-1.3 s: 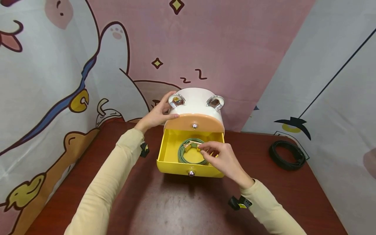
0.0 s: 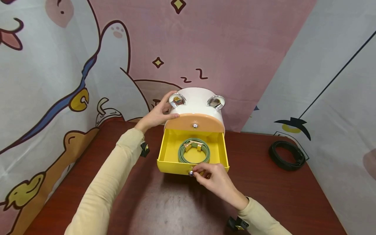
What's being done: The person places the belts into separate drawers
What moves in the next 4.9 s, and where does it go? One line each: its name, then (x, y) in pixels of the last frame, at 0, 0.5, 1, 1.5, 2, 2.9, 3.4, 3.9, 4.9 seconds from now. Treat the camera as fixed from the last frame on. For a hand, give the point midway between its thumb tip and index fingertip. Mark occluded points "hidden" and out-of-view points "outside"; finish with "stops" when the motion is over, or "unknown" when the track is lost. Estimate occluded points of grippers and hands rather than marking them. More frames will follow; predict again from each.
yellow drawer: (192, 163) (192, 163) (193, 162) (195, 161) (195, 158) (194, 155) (194, 152) (193, 150) (193, 148)
right hand: (198, 174) (195, 175) (195, 173) (197, 171) (198, 168) (197, 167) (197, 162) (196, 160) (196, 155)

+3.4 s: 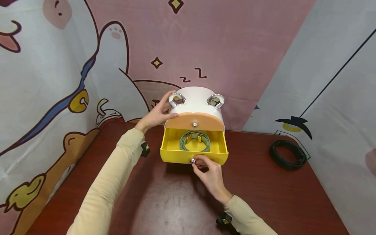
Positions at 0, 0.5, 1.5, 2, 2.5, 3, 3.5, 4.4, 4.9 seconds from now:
yellow drawer: (194, 152) (193, 150) (193, 148) (193, 145) (194, 144) (194, 142) (194, 140) stops
right hand: (197, 162) (196, 160) (196, 155) (196, 153) (197, 150) (197, 147) (197, 145) (197, 142) (198, 140)

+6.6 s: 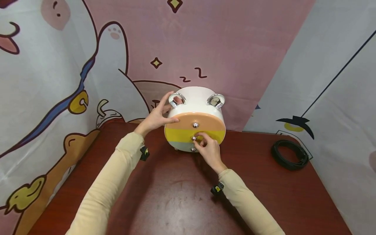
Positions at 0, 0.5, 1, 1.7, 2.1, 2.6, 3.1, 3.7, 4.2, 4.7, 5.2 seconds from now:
right hand: (199, 139) (199, 140) (202, 146) (198, 151) (198, 152) (198, 151) (197, 151) (195, 151) (196, 151) (196, 151) (195, 154)

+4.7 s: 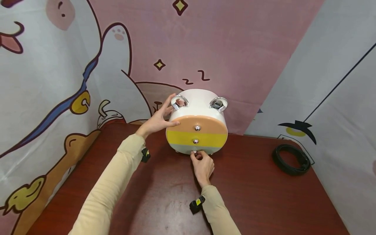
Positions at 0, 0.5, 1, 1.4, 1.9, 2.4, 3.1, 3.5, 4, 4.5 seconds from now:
pale green drawer: (195, 150) (195, 151) (196, 153) (195, 154) (195, 155) (195, 157) (195, 158) (195, 160) stops
right hand: (197, 154) (197, 157) (197, 159) (197, 162) (197, 165) (197, 167) (198, 172) (197, 174) (197, 176) (198, 179)

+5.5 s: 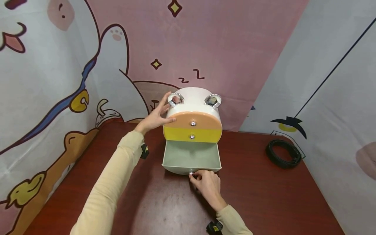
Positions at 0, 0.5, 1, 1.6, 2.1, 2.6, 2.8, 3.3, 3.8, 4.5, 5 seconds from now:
right hand: (195, 176) (199, 176) (211, 170) (224, 158) (237, 154) (245, 151) (250, 151) (259, 154) (269, 151) (283, 150) (298, 154)

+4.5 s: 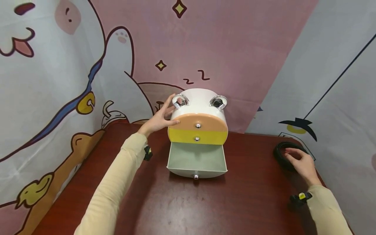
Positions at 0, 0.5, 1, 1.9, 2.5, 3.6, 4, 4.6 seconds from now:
coiled black belt: (292, 156) (293, 157) (293, 158) (286, 157) (279, 156) (266, 155) (261, 155) (256, 155)
left hand: (181, 108) (181, 107) (188, 104) stops
right hand: (291, 153) (308, 157) (313, 160) (305, 159) (298, 158) (285, 157) (281, 156) (276, 156)

